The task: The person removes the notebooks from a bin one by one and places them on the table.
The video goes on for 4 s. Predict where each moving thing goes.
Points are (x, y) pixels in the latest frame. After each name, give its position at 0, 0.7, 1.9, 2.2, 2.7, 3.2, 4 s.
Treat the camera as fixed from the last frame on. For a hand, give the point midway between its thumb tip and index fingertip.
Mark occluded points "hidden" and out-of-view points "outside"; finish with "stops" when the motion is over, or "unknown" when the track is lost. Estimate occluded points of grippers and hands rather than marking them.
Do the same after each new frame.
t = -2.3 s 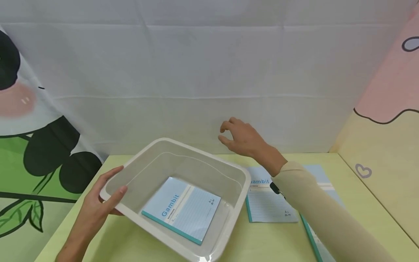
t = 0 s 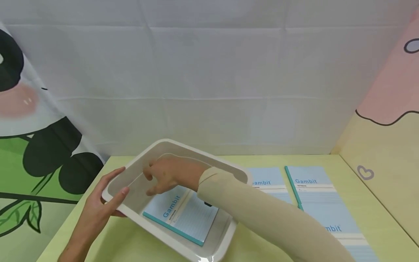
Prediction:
light blue Gambit notebook with teal spine: (183, 211) (183, 211) (191, 211) (188, 205) (184, 195) (183, 177) (203, 158)
right hand: (144, 187) (146, 210) (155, 210) (147, 203) (143, 181) (146, 154) (165, 126)

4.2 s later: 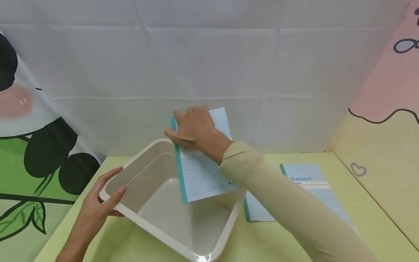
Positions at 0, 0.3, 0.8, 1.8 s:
light blue Gambit notebook with teal spine: (205, 155) (208, 149) (234, 163) (290, 195)
right hand: (168, 123) (175, 120) (196, 130) (255, 155)

